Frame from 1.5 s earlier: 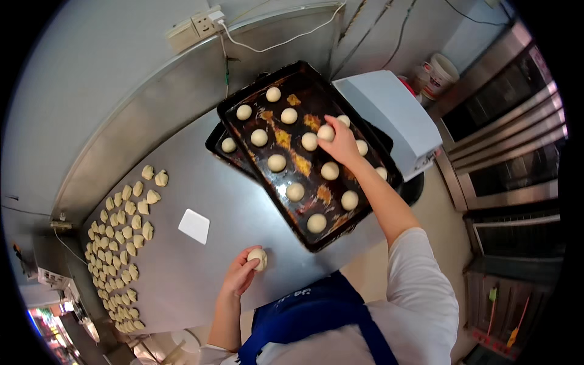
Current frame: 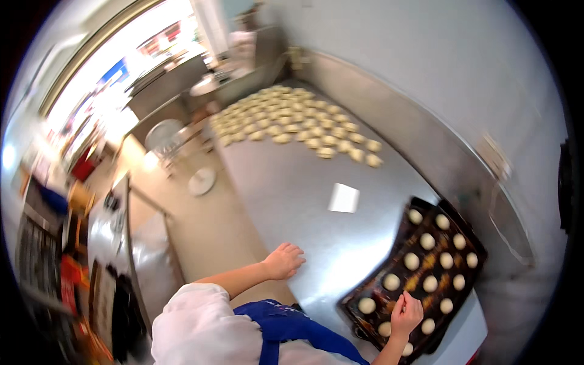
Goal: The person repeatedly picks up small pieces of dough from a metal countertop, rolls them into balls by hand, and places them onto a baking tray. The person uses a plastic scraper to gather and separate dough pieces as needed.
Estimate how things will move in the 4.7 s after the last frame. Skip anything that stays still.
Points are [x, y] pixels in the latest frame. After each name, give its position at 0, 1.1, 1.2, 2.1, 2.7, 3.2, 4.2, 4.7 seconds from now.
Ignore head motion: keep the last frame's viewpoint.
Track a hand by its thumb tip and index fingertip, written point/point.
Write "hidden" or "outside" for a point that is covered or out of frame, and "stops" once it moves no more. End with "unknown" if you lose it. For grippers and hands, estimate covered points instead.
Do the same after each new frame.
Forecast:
silver baking tray with brown rim: hidden [133, 312] [136, 311] [134, 313] [177, 278] [357, 282] [424, 277] [441, 318]
left hand: [294, 272]/[303, 260] [119, 351]/[118, 352] [114, 349]/[114, 351] [113, 351]/[119, 353] [112, 288]/[117, 286] [267, 254]/[274, 256] [353, 256]/[354, 247] [214, 236]/[225, 227]
right hand: [403, 296]/[405, 293] [121, 272]/[119, 269] [120, 269]/[118, 264] [117, 272]/[121, 270] [210, 281]/[227, 272] [429, 333]/[432, 332] [404, 287]/[413, 276] [238, 232]/[230, 238]

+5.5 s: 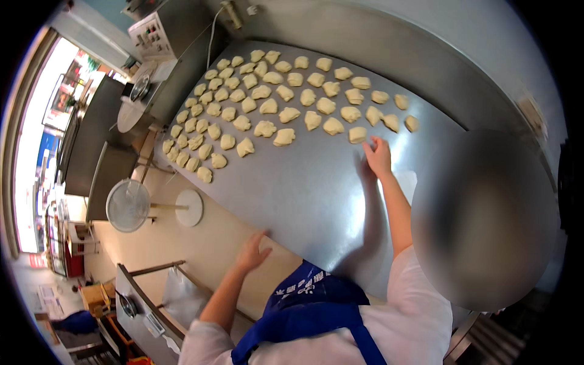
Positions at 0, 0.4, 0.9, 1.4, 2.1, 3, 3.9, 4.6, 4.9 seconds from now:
small dough piece: [245, 147] [246, 148] [245, 150] [254, 193] [264, 197] [274, 197] [272, 182] [290, 160] [291, 167]
small dough piece: [357, 135] [353, 141] [345, 177] [333, 226] [342, 220] [335, 201] [332, 177] [328, 168] [327, 163]
left hand: [270, 248]/[264, 230] [253, 156]/[240, 143] [250, 161]/[252, 151] [265, 200]/[262, 189] [273, 195]/[269, 192] [288, 205]/[283, 199] [287, 193]/[281, 188] [301, 172]/[295, 168] [303, 187]/[300, 180]
right hand: [364, 144]/[370, 141] [352, 152]/[351, 144] [344, 193]/[354, 177] [333, 236]/[335, 230] [341, 221]/[348, 221] [331, 205]/[337, 206] [326, 189]/[334, 185] [311, 169]/[317, 163] [307, 182]/[313, 174]

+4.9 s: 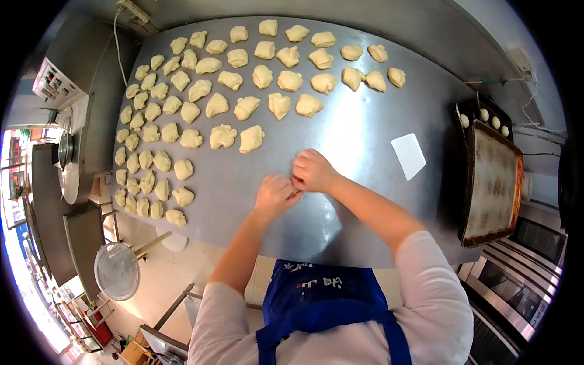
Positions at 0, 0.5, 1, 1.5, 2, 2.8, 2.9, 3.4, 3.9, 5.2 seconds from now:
small dough piece: [273, 174] [280, 185] hidden hidden hidden hidden hidden hidden hidden [258, 197]
small dough piece: [318, 158] [311, 149] hidden hidden hidden hidden hidden hidden hidden [336, 170]
left hand: [291, 185]/[286, 180] [288, 188]/[280, 174] [292, 210]/[284, 208] [288, 205]/[283, 206] [287, 198]/[283, 194] [298, 238]/[287, 233] [304, 214]/[294, 212] [294, 208]/[290, 208] [291, 197]/[286, 194] [269, 198]/[259, 180]
right hand: [295, 178]/[299, 168] [307, 156]/[306, 139] [320, 209]/[331, 205] [308, 195]/[317, 194] [309, 178]/[313, 170] [340, 232]/[343, 228] [315, 216]/[324, 214] [310, 208]/[316, 198] [310, 189]/[314, 186] [335, 183]/[328, 150]

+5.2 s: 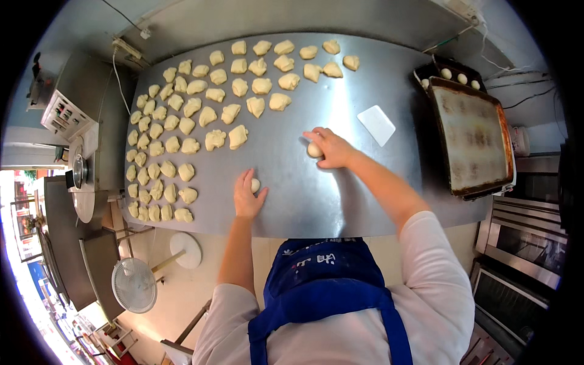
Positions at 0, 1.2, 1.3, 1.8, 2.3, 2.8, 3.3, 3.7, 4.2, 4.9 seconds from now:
small dough piece: [254, 185] [448, 149] [452, 146] [456, 137] stops
small dough piece: [316, 150] [450, 174] [453, 174] [459, 175] stops
small dough piece: [183, 214] [183, 214] [183, 214] [183, 214] [183, 214] [188, 212] [179, 223] [179, 218] [205, 204] [246, 183]
small dough piece: [188, 194] [188, 194] [188, 194] [188, 194] [188, 194] [190, 196] [195, 192] [261, 170] [290, 165] [326, 159]
left hand: [264, 188]/[252, 172] [443, 157]/[443, 141] [446, 153]/[447, 137] [435, 155]/[442, 132] [251, 216]/[230, 209] [206, 210]/[191, 203] [191, 221]/[186, 217] [180, 218]/[178, 210] [256, 190]/[257, 194] [248, 169]/[245, 173]
right hand: [319, 163]/[306, 135] [441, 180]/[448, 162] [443, 179]/[452, 160] [463, 186]/[466, 179] [352, 199]/[348, 190] [201, 198]/[190, 192] [204, 194]/[199, 192] [266, 181]/[259, 162] [336, 185]/[332, 175] [323, 150]/[327, 148]

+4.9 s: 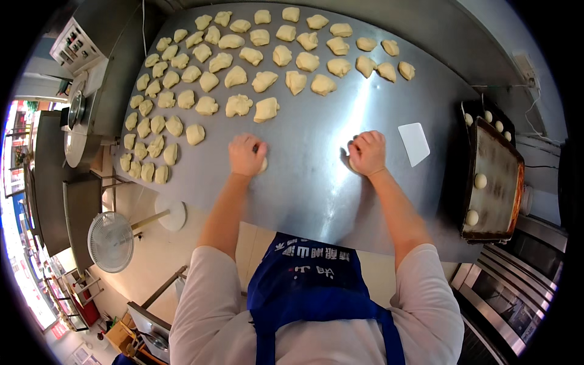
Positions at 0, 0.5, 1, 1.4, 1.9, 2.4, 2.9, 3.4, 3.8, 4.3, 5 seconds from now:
small dough piece: [260, 164] [263, 162] [262, 156] [273, 147] [276, 145] [275, 144] [260, 197] [264, 166] [276, 159] [279, 147] [276, 152]
small dough piece: [353, 162] [352, 143] [350, 123] [345, 122] [339, 121] [345, 125] [374, 178] [370, 169] [354, 146] [350, 130] [352, 126]
left hand: [264, 148]/[259, 151] [268, 150]/[264, 151] [272, 153]/[264, 153] [284, 153]/[276, 150] [286, 148]/[281, 145] [283, 148]/[279, 137] [271, 196]/[267, 186] [273, 172]/[264, 165] [287, 165]/[278, 158] [293, 157]/[281, 145] [285, 155]/[277, 144]
right hand: [350, 150]/[356, 150] [341, 137]/[352, 134] [337, 128]/[349, 123] [320, 124]/[331, 118] [326, 131]/[334, 123] [335, 133]/[338, 121] [360, 181]/[368, 173] [358, 174]/[365, 170] [343, 151]/[352, 147] [341, 137]/[348, 129] [340, 136]/[348, 113]

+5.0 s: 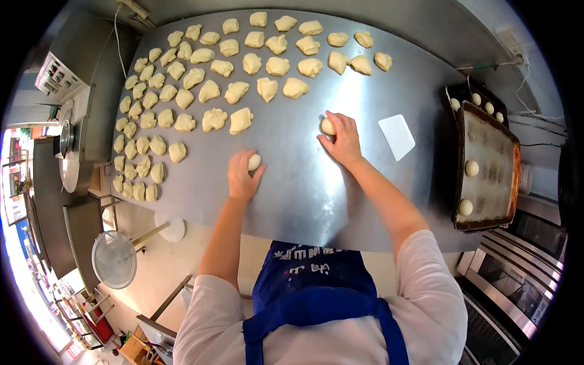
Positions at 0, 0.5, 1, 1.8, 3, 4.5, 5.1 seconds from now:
small dough piece: [253, 162] hidden hidden [245, 168] [412, 228] [490, 213] [490, 213]
small dough piece: [328, 127] hidden hidden [341, 144] [477, 206] [479, 210] [479, 210]
white plastic scraper: [397, 137] [397, 137] [397, 137] [397, 137] [397, 137] [387, 124] [221, 194]
left hand: [266, 163]/[256, 153] [286, 204]/[276, 198] [273, 188]/[267, 188] [256, 168]/[248, 157] [406, 226]/[404, 211] [288, 260]/[276, 250] [176, 213]/[166, 205]
right hand: [320, 137]/[325, 113] [318, 192]/[328, 188] [316, 183]/[324, 175] [334, 154]/[334, 130] [466, 205]/[474, 195] [380, 138]/[403, 120] [222, 192]/[228, 191]

